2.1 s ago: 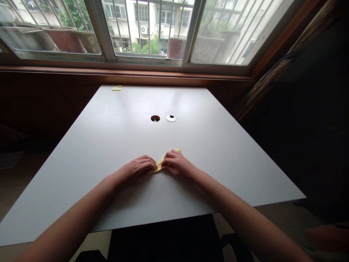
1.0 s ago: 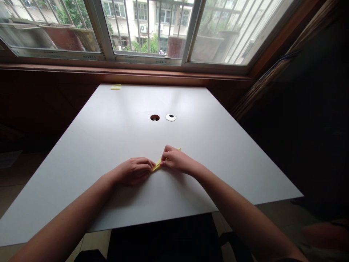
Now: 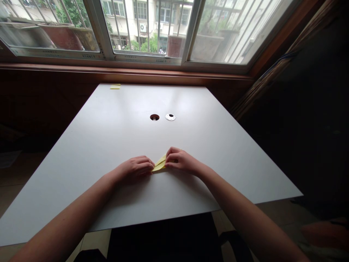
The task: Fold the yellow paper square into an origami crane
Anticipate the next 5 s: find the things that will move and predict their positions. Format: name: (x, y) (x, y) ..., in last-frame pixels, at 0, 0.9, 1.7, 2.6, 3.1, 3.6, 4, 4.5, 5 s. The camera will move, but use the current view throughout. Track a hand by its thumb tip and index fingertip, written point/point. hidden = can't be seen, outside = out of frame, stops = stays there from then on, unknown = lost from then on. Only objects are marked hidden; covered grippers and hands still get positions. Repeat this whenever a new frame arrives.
left hand: (151, 173)/(154, 172) (152, 167)/(154, 164) (156, 163)/(155, 162) (154, 164)/(162, 158) (153, 170)/(164, 165) (155, 174)/(166, 168) (154, 185)/(167, 171) (157, 184)/(169, 173) (158, 185)/(169, 174)
right hand: (166, 166)/(167, 166) (165, 166)/(168, 164) (166, 165)/(161, 160) (168, 165)/(162, 161) (172, 163)/(164, 160) (170, 163)/(163, 159) (171, 162)/(164, 160) (169, 163)/(164, 161) (169, 161)/(162, 155)

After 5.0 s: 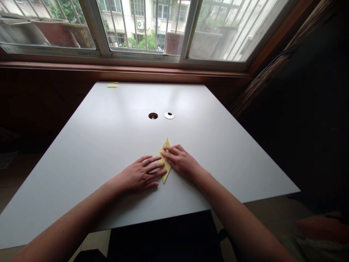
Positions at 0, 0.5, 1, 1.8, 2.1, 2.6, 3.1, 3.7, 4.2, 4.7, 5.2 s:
left hand: (157, 184)/(168, 173) (156, 186)/(169, 176) (156, 185)/(168, 174) (155, 181)/(164, 172) (155, 179)/(164, 171) stops
right hand: (167, 159)/(161, 154) (166, 157)/(161, 152) (163, 157)/(161, 152) (175, 164)/(171, 160) (173, 163)/(169, 162) (168, 161)/(168, 162) (167, 160)/(168, 160) (171, 161)/(171, 161) (170, 159)/(169, 157) (168, 158)/(168, 156) (169, 163)/(169, 161)

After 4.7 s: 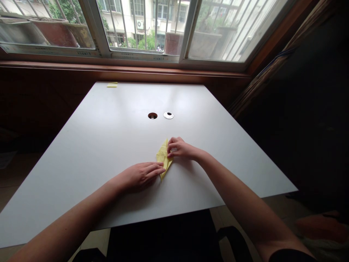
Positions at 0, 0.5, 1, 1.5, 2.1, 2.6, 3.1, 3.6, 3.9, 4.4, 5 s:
yellow folded origami paper: (164, 159) (163, 159) (162, 160) (166, 163) (168, 167) (170, 167) (161, 165) (158, 166) (158, 167) (160, 167) (167, 165)
left hand: (155, 177)/(166, 171) (155, 177)/(167, 173) (154, 177)/(166, 173) (154, 173)/(164, 168) (156, 176)/(160, 175) (156, 169)/(155, 172) (156, 171)/(153, 172) (156, 169)/(152, 172) (155, 169)/(154, 170) (152, 168)/(154, 170) (155, 170)/(163, 163)
right hand: (168, 157)/(168, 155) (169, 162)/(169, 160) (166, 165)/(165, 164) (168, 169)/(169, 169) (163, 173)/(163, 172) (160, 171)/(162, 171) (159, 171)/(161, 173) (159, 169)/(161, 171) (159, 168)/(160, 169) (161, 169)/(162, 168) (171, 167)/(172, 167)

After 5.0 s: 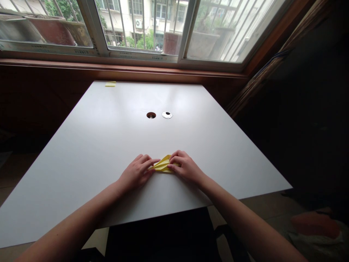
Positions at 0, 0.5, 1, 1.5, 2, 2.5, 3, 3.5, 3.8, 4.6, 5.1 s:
yellow folded origami paper: (165, 164) (166, 164) (167, 164) (167, 164) (168, 164) (170, 163) (170, 163) (170, 163) (169, 163) (171, 157) (171, 160)
left hand: (154, 169)/(161, 162) (160, 168)/(158, 168) (160, 166)/(159, 167) (160, 166)/(159, 167) (158, 166)/(166, 164) (159, 170)/(169, 164) (160, 172)/(170, 166) (163, 178)/(170, 165) (159, 173)/(166, 168) (159, 174)/(168, 165) (152, 174)/(160, 172)
right hand: (169, 166)/(170, 166) (170, 164)/(171, 165) (170, 164)/(173, 165) (170, 163)/(173, 164) (172, 162)/(174, 163) (175, 164)/(176, 167) (175, 163)/(176, 166) (174, 163)/(177, 165) (173, 163)/(175, 165) (175, 170)/(166, 161) (176, 171)/(168, 163)

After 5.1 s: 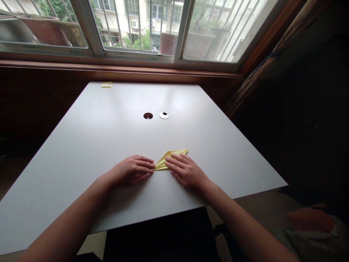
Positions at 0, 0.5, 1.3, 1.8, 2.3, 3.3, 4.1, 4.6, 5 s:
left hand: (149, 175)/(157, 173) (149, 175)/(158, 171) (152, 174)/(162, 169) (154, 173)/(163, 168) (154, 173)/(162, 168) (162, 177)/(171, 167) (163, 178)/(170, 168) stops
right hand: (173, 172)/(164, 164) (173, 172)/(164, 164) (172, 172)/(164, 162) (174, 176)/(168, 161) (178, 175)/(173, 160) (181, 175)/(174, 163) (179, 178)/(171, 166) (181, 172)/(175, 160) (184, 167)/(179, 156)

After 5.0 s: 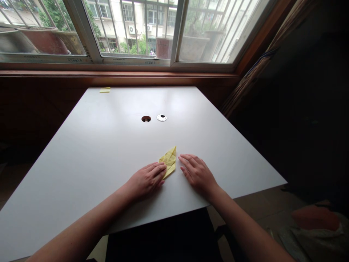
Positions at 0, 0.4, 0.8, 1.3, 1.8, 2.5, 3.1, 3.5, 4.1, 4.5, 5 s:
yellow folded origami paper: (168, 163) (168, 163) (168, 163) (166, 166) (166, 167) (166, 167) (166, 164) (164, 161) (162, 160) (158, 163) (160, 161)
left hand: (163, 182)/(169, 172) (164, 183)/(169, 173) (161, 182)/(168, 173) (160, 179)/(167, 174) (157, 182)/(166, 177) (157, 185)/(167, 180) (158, 190)/(167, 178) (157, 183)/(161, 175) (155, 173)/(158, 170) (150, 167)/(154, 167) (149, 165)/(150, 165)
right hand: (183, 168)/(178, 157) (178, 177)/(169, 168) (181, 173)/(174, 164) (175, 174)/(169, 167) (168, 168)/(169, 166) (166, 165)/(168, 162) (172, 157)/(172, 156) (172, 168)/(167, 164) (170, 167)/(164, 167) (166, 163)/(162, 162) (165, 160)/(163, 157)

